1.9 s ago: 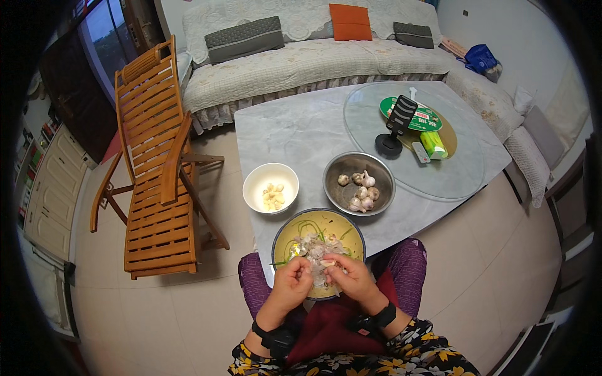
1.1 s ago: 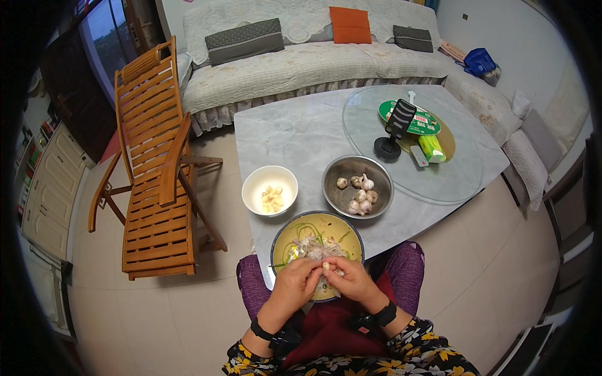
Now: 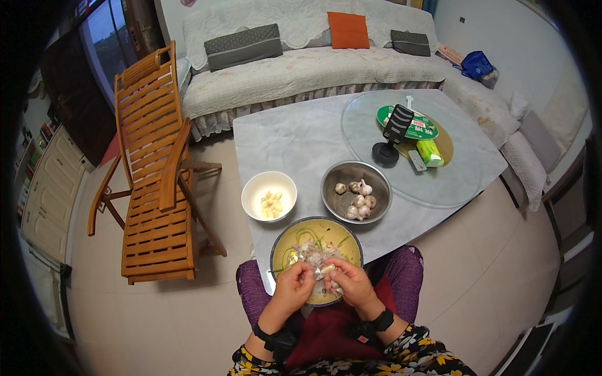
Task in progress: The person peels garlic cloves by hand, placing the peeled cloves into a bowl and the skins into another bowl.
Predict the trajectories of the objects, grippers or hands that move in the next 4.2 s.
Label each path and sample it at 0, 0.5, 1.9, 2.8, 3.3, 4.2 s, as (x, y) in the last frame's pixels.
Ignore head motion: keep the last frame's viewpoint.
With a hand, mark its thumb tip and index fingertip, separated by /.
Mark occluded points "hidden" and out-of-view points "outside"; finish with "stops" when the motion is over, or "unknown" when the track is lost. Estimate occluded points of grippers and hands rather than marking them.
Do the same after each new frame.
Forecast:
partial garlic bulb: (336, 285) (335, 285) (343, 281) (316, 244) (321, 258) (319, 267)
left hand: (311, 272)/(311, 273) (319, 275)/(322, 273) (306, 272)/(305, 267) (287, 234)/(283, 220) (317, 265)/(316, 255) (309, 268)/(307, 266)
right hand: (331, 274)/(323, 264) (331, 274)/(323, 263) (345, 261)/(330, 265) (323, 225)/(311, 228) (333, 249)/(318, 242) (320, 274)/(316, 261)

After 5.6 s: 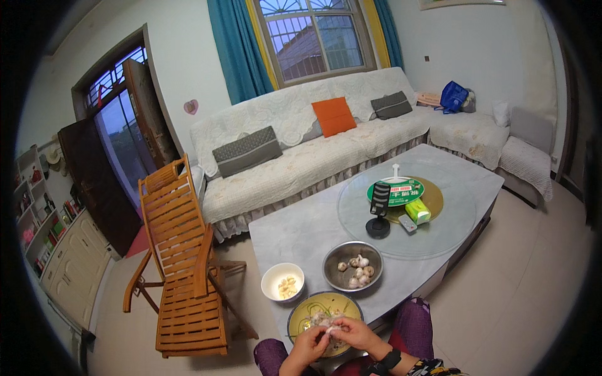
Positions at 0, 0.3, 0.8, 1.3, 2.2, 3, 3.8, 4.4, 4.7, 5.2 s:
left hand: (328, 335)/(327, 329) (325, 332)/(325, 326) (326, 334)/(328, 331) (327, 332)/(327, 328) (313, 322)/(320, 325) (319, 329)/(323, 325) (320, 338)/(325, 335) (320, 339)/(330, 344) (321, 344)/(325, 348) (325, 351)/(324, 347)
right hand: (332, 332)/(329, 326) (328, 333)/(326, 326) (329, 333)/(326, 327) (327, 333)/(324, 327) (336, 328)/(331, 326) (329, 330)/(329, 328) (326, 336)/(322, 331) (320, 341)/(315, 340) (320, 340)/(317, 338) (320, 342)/(322, 341)

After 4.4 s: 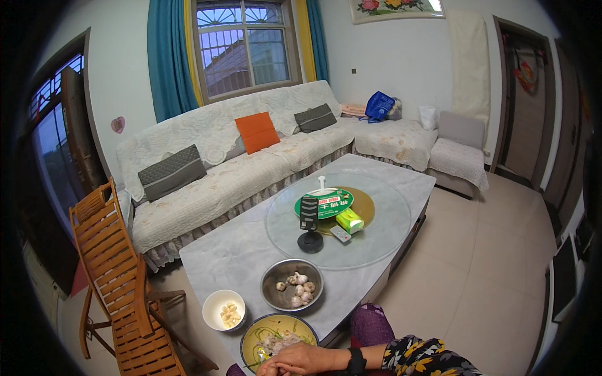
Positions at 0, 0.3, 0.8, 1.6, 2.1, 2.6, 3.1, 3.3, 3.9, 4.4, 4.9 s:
left hand: (279, 364)/(291, 367) (283, 368)/(288, 371) (289, 374)/(287, 370) (274, 364)/(284, 366) (277, 361)/(286, 358) (279, 358)/(288, 362) (287, 358)/(286, 358) (286, 357)/(285, 358) (287, 354)/(285, 354) (285, 355)/(284, 357) (287, 357)/(282, 360)
right hand: (280, 367)/(275, 366) (280, 365)/(276, 363) (281, 367)/(282, 366) (277, 362)/(279, 361) (282, 357)/(275, 357) (290, 358)/(282, 353) stops

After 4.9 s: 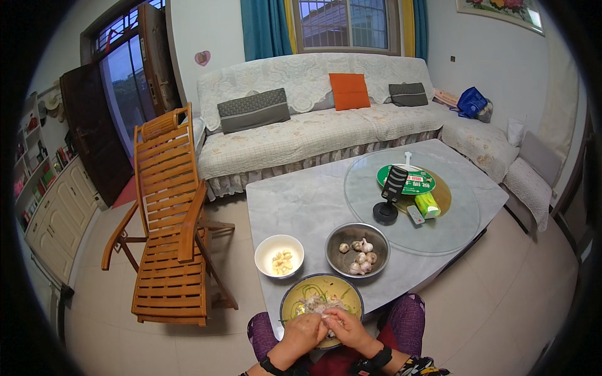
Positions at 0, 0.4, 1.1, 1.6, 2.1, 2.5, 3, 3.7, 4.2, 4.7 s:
right hand: (328, 320)/(325, 314) (327, 320)/(324, 319) (327, 320)/(325, 316) (325, 327)/(323, 321) (324, 331)/(322, 327) (329, 317)/(327, 321) (321, 323)/(319, 323) (335, 315)/(329, 316) (332, 316)/(324, 318) (330, 320)/(324, 318)

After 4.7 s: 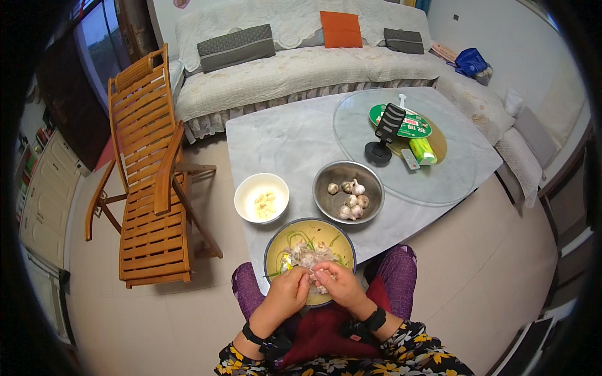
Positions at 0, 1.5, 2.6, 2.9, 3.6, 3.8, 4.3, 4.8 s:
partial garlic bulb: (323, 287) (318, 268) (314, 283) (320, 296) (314, 295) (316, 295) (317, 295) (326, 283)
left hand: (307, 276)/(307, 274) (299, 249)/(302, 248) (308, 280)/(313, 269) (300, 277)/(305, 272) (304, 272)/(308, 271) (308, 273)/(309, 270) (304, 271)/(307, 270) (306, 274)/(309, 265)
right hand: (318, 274)/(312, 271) (308, 262)/(306, 260) (315, 274)/(312, 275) (318, 282)/(311, 282) (312, 282)/(307, 284) (312, 283)/(307, 284) (313, 281)/(310, 283) (316, 283)/(314, 282)

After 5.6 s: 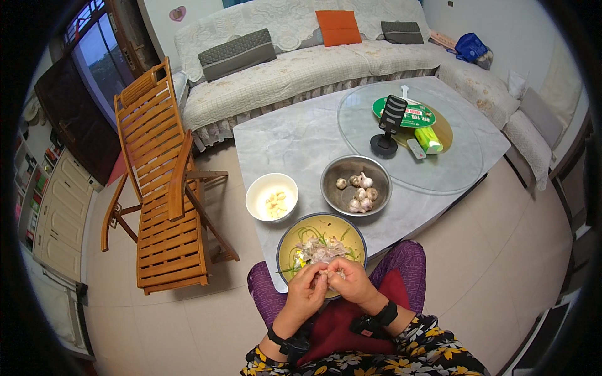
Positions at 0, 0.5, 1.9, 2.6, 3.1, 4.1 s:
garlic clove: (324, 272) (318, 268) (322, 272) (324, 276) (326, 277) (312, 277)
left hand: (324, 274)/(325, 266) (318, 273)/(319, 259) (320, 277)/(322, 264) (324, 281)/(325, 270) (324, 281)/(326, 271) (306, 271)/(319, 274)

